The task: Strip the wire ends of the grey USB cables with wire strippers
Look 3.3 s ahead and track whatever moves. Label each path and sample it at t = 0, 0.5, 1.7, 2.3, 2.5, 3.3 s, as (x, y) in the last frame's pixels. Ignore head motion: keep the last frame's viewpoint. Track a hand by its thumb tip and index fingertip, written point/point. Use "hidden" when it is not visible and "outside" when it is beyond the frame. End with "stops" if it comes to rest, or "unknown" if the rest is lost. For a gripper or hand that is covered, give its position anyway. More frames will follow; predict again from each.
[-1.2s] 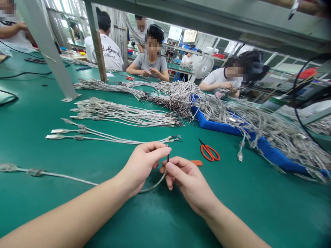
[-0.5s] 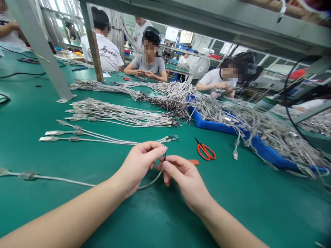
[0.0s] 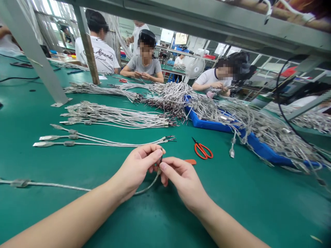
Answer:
grey USB cable: (72, 187) (76, 183) (84, 191) (84, 192) (84, 192) (77, 190)
left hand: (164, 149)/(164, 155) (172, 161)/(167, 158) (172, 156)/(168, 162) (170, 156)/(167, 164) (170, 157)/(168, 166) (170, 159)/(166, 169)
right hand: (160, 162)/(156, 167) (169, 152)/(168, 154) (170, 151)/(171, 159) (172, 151)/(171, 154) (170, 152)/(171, 157) (215, 131)/(218, 139)

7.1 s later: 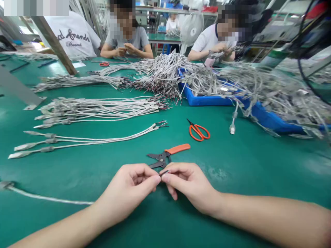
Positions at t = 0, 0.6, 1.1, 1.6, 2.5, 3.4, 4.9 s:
grey USB cable: (72, 202) (40, 219) (35, 219) (47, 217) (39, 230) (37, 229) (46, 225)
left hand: (161, 177)/(159, 188) (152, 160)/(149, 169) (151, 158)/(147, 168) (153, 161)/(144, 172) (153, 167)/(155, 174) (148, 159)/(143, 171) (152, 164)/(146, 178)
right hand: (161, 176)/(160, 179) (152, 154)/(150, 163) (145, 151)/(148, 162) (148, 155)/(152, 164) (146, 159)/(146, 164) (147, 161)/(144, 160) (148, 160)/(151, 163)

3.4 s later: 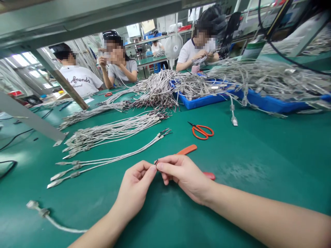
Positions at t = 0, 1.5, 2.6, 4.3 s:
grey USB cable: (83, 231) (88, 228) (86, 226) (63, 239)
left hand: (157, 165)/(155, 177) (161, 168)/(160, 183) (158, 166)/(157, 178) (164, 200)/(165, 206)
right hand: (156, 165)/(154, 166) (157, 164)/(160, 168) (156, 165)/(158, 167) (163, 189)/(169, 193)

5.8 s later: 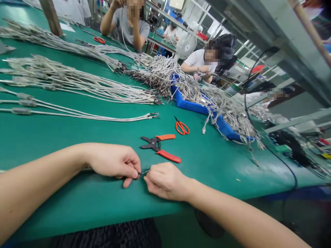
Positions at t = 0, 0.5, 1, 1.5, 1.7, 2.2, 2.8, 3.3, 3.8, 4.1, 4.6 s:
grey USB cable: (85, 169) outside outside (13, 165) (1, 167) outside (22, 162) (28, 159) (36, 156) (37, 154) (42, 156)
left hand: (138, 176)/(133, 184) (140, 177)/(133, 185) (139, 176)/(132, 182) (149, 133)/(144, 142) (143, 123)/(136, 134) (147, 123)/(139, 134) (145, 125)/(139, 131) (145, 128)/(139, 132) (144, 124)/(137, 130) (144, 124)/(137, 130) (146, 126)/(140, 132)
right hand: (147, 180)/(155, 188) (150, 181)/(158, 191) (157, 181)/(165, 192) (150, 144)/(147, 141) (141, 123)/(138, 127) (141, 119)/(140, 126) (146, 121)/(141, 126) (148, 121)/(145, 130) (148, 123)/(141, 125) (147, 123)/(141, 125) (147, 123)/(143, 128)

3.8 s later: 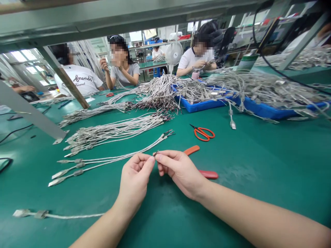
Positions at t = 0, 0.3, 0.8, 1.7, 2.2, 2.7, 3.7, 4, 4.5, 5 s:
grey USB cable: (85, 216) (86, 214) (89, 215) (91, 213) (78, 220) (80, 220) (83, 223) (83, 222) (75, 224) (78, 220)
left hand: (155, 155)/(153, 162) (155, 155)/(152, 162) (157, 156)/(156, 163) (156, 156)/(159, 167) (162, 163)/(166, 174) (162, 163)/(167, 174) (162, 161)/(163, 164) (161, 162)/(162, 164) (159, 159)/(160, 165) (156, 158)/(154, 157)
right hand: (157, 155)/(153, 157) (156, 155)/(153, 158) (157, 154)/(156, 159) (158, 154)/(157, 159) (158, 158)/(154, 157) (157, 158)/(157, 163) (158, 155)/(159, 162) (160, 154)/(158, 159) (157, 157)/(155, 160) (158, 155)/(155, 151)

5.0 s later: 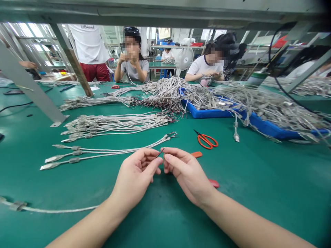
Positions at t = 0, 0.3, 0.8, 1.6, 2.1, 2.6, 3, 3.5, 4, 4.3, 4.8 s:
grey USB cable: (75, 211) (77, 211) (80, 211) (83, 208) (84, 206) (82, 206) (85, 204) (87, 205) (36, 239) hidden hidden
left hand: (163, 157)/(160, 155) (165, 158)/(167, 166) (166, 160)/(169, 170) (163, 156)/(161, 168) (164, 162)/(164, 164) (162, 157)/(161, 164) (161, 156)/(160, 164) (163, 155)/(159, 164) (165, 155)/(165, 164) outside unknown
right hand: (165, 154)/(162, 150) (164, 156)/(161, 157) (164, 156)/(164, 162) (165, 157)/(159, 157) (167, 152)/(164, 155) (165, 155)/(161, 155) (164, 158)/(159, 154) (164, 157)/(163, 158) (170, 146)/(167, 149) outside unknown

